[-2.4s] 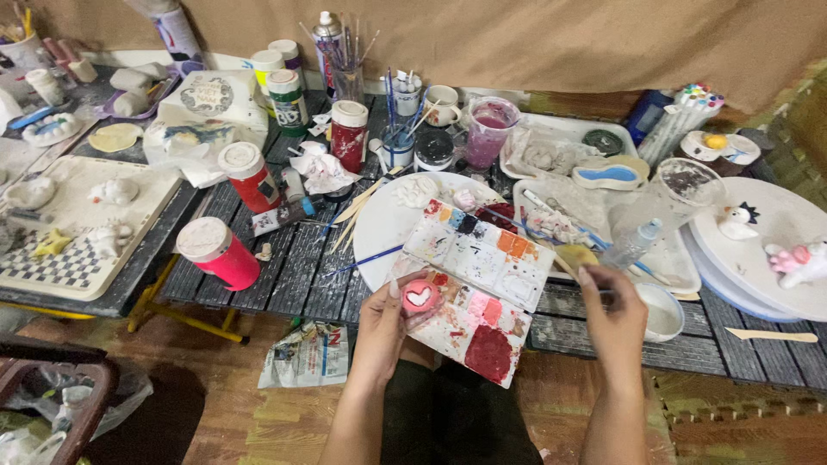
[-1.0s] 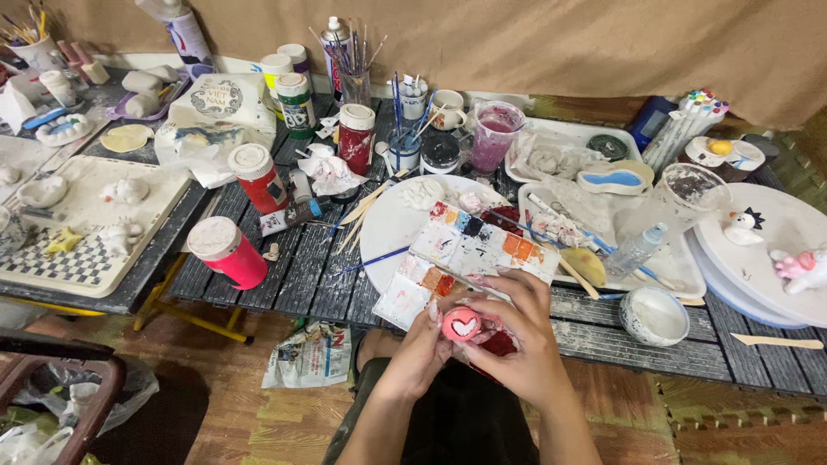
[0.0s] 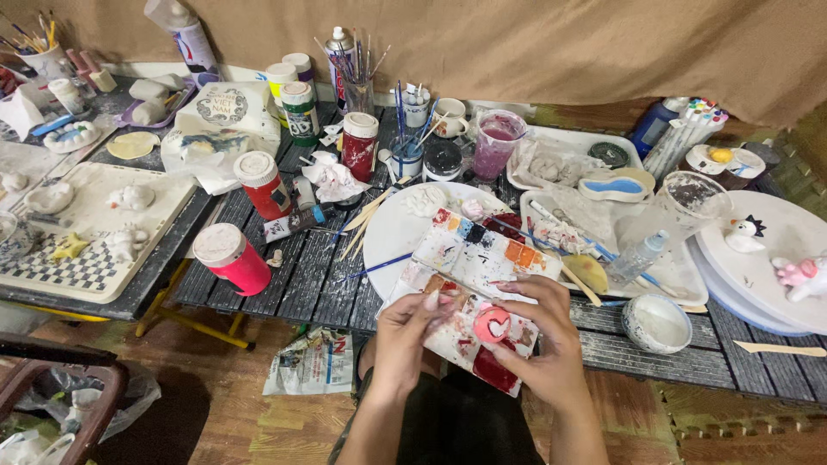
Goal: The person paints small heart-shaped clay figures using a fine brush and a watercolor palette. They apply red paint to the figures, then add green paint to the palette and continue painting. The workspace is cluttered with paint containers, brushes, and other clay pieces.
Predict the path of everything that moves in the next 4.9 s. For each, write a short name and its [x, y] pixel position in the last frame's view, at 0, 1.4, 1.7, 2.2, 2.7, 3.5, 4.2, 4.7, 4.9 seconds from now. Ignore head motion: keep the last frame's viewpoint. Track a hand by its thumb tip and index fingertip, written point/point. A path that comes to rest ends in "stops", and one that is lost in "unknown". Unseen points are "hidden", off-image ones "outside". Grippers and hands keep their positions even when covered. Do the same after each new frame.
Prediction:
pink clay figure with white heart: [492, 324] [478, 334] [475, 333] [468, 324] [445, 308] [388, 284] [414, 296] [421, 304] [425, 304]
fine blue paintbrush: hidden hidden hidden hidden hidden hidden [589, 264] [606, 318] [588, 343]
left hand: [432, 300]/[444, 295] [457, 332]/[474, 313] [454, 333]/[472, 317] [440, 317]/[466, 307] [422, 309]/[456, 302] [374, 294]/[394, 272] [406, 302]/[413, 286] [415, 303]/[423, 290] [418, 303]/[426, 291]
right hand: [490, 345]/[501, 308] [478, 355]/[482, 313] [476, 354]/[480, 311] [471, 346]/[480, 304] [498, 337]/[512, 306] [584, 270]/[588, 262] [578, 258]/[578, 253] [638, 325]/[635, 321] [611, 345]/[604, 342]

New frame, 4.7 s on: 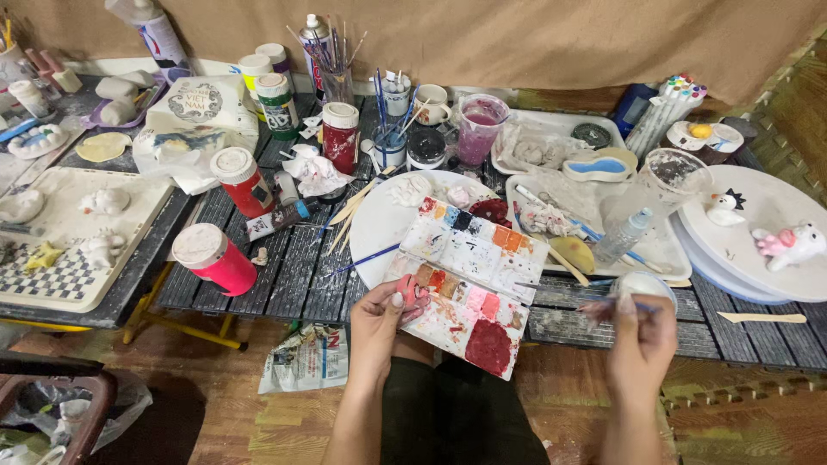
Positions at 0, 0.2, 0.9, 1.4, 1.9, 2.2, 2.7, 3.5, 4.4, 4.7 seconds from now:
pink clay figure with white heart: [410, 294] [413, 294] [413, 297] [418, 299] [421, 301] [426, 301] [430, 301] [429, 304] [430, 293] [437, 294]
fine blue paintbrush: [592, 297] [575, 323] [542, 323] [542, 323] [567, 321] [532, 336] [510, 339] [520, 310] [548, 327] [529, 329]
left hand: [402, 294]/[411, 280] [406, 293]/[414, 281] [408, 296]/[415, 282] [413, 299]/[420, 287] [416, 302]/[420, 289] [423, 306]/[426, 292] [426, 309]/[427, 294] [406, 299]/[440, 301] [410, 296]/[443, 287] [419, 297]/[450, 290]
right hand: [623, 302]/[620, 298] [597, 323]/[591, 320] [573, 327]/[565, 324] [577, 323]/[574, 324] [602, 316]/[594, 315] [601, 356]/[590, 344] [566, 362]/[560, 351] [594, 320]/[588, 315] [623, 333]/[603, 329] [585, 341]/[577, 333]

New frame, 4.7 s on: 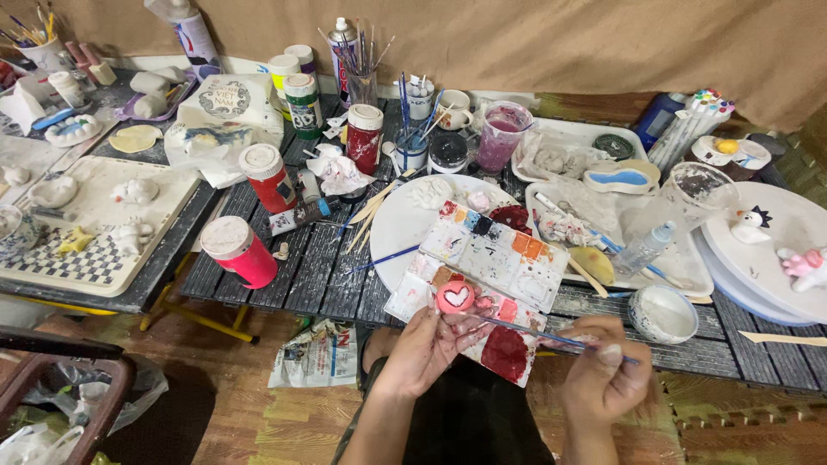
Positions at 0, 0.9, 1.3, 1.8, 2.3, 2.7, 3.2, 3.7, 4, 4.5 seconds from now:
fine blue paintbrush: [549, 337] [556, 351] [545, 361] [529, 359] [531, 357] [532, 357] [524, 361] [543, 363] [542, 364] [545, 358]
right hand: [607, 352]/[598, 344] [604, 385]/[611, 376] [598, 389]/[601, 378] [584, 393]/[584, 379] [592, 382]/[592, 380] [581, 391]/[587, 382] [577, 394]/[579, 385] [603, 395]/[605, 385] [587, 397]/[592, 390] [585, 397]/[591, 386]

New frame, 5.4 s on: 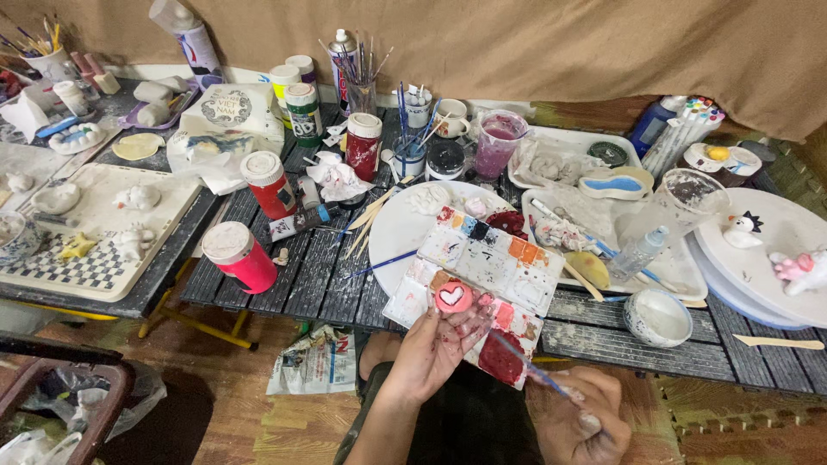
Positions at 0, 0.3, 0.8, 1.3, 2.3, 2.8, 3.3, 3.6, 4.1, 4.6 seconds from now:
pink clay figure with white heart: [452, 297] [454, 298] [454, 298] [441, 291] [441, 267] [427, 254] [419, 254] [452, 206] [521, 168] [518, 171]
fine blue paintbrush: [543, 376] [543, 366] [539, 366] [629, 371] [568, 272] hidden hidden hidden hidden [567, 290]
left hand: [433, 304]/[464, 295] [434, 303]/[468, 295] [432, 302]/[469, 299] [420, 295]/[458, 286] [420, 277]/[451, 270] [415, 271]/[443, 266] [404, 272]/[425, 271] [401, 247]/[436, 248] [437, 195]/[439, 189] [497, 180]/[494, 185]
right hand: [581, 402]/[585, 394] [578, 393]/[587, 393] [583, 400]/[588, 393] [658, 383]/[649, 376] [575, 289]/[584, 272] [448, 289]/[439, 233] [432, 275]/[424, 240] [466, 243]/[464, 209] [525, 193]/[529, 171] [521, 195]/[519, 172]

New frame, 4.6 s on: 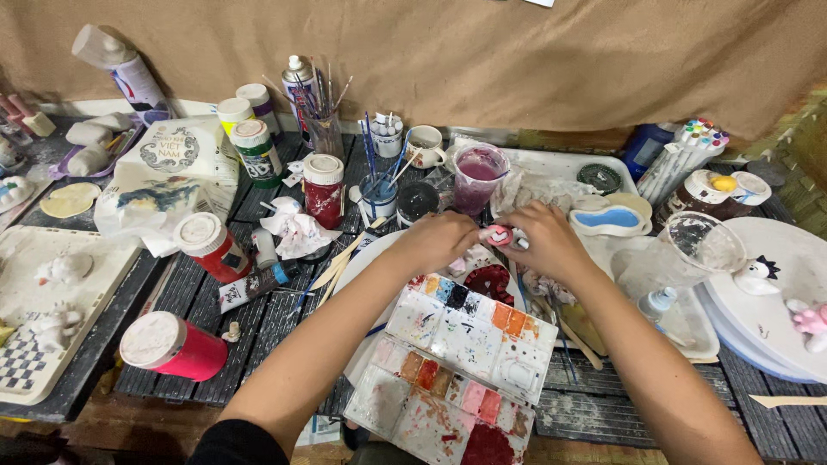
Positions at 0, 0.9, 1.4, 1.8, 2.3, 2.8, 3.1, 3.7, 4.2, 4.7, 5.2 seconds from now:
pink clay figure with white heart: [498, 235] [474, 242] [476, 241] [474, 243] stops
white watercolor palette: [454, 371] [454, 371] [454, 371] [454, 371] [454, 371] [454, 371] [454, 371] [454, 371] [454, 371] [459, 384] [541, 347]
left hand: [475, 239]/[472, 241] [450, 265]/[455, 251] [450, 271]/[460, 242] [454, 267]/[460, 241] [449, 264]/[454, 241] [400, 258]/[402, 253] [404, 271]/[408, 267] [361, 327]/[370, 322] [313, 384]/[329, 378] [351, 401]/[362, 409] [317, 397]/[304, 364]
right hand: [504, 251]/[500, 225] [482, 254]/[476, 231] [487, 254]/[477, 231] [491, 254]/[476, 234] [490, 244]/[481, 232] [532, 249]/[529, 260] [521, 270]/[511, 271] [555, 372]/[557, 348] [544, 389]/[534, 384] [545, 397]/[535, 388] [627, 403]/[616, 396]

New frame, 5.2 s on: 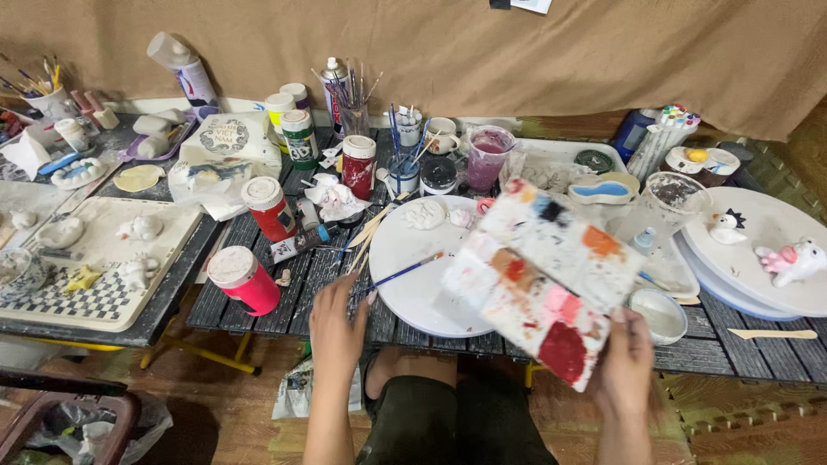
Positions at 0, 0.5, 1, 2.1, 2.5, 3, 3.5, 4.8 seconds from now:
white watercolor palette: [545, 278] [616, 283] [662, 274] [420, 284] [349, 290] [340, 294] [341, 293] [393, 243]
blue paintbrush with pale tip: [403, 271] [401, 263] [542, 296] [537, 266] hidden hidden hidden hidden
round white textured clay piece: [424, 213] [424, 213] [424, 213] [424, 213] [424, 213] [416, 211] [416, 214] [489, 296]
left hand: [365, 301]/[355, 273] [367, 303]/[375, 298] [533, 323]/[538, 329] [332, 309]/[360, 294] [277, 320]/[300, 305] [262, 328]/[284, 316] [262, 325]/[284, 311] [332, 253]/[339, 247]
right hand: [617, 314]/[608, 312] [694, 335]/[685, 333] [735, 346]/[723, 346] [496, 268]/[487, 263] [455, 234]/[453, 213] [415, 237]/[412, 187] [418, 232]/[411, 183] [501, 324]/[474, 277]

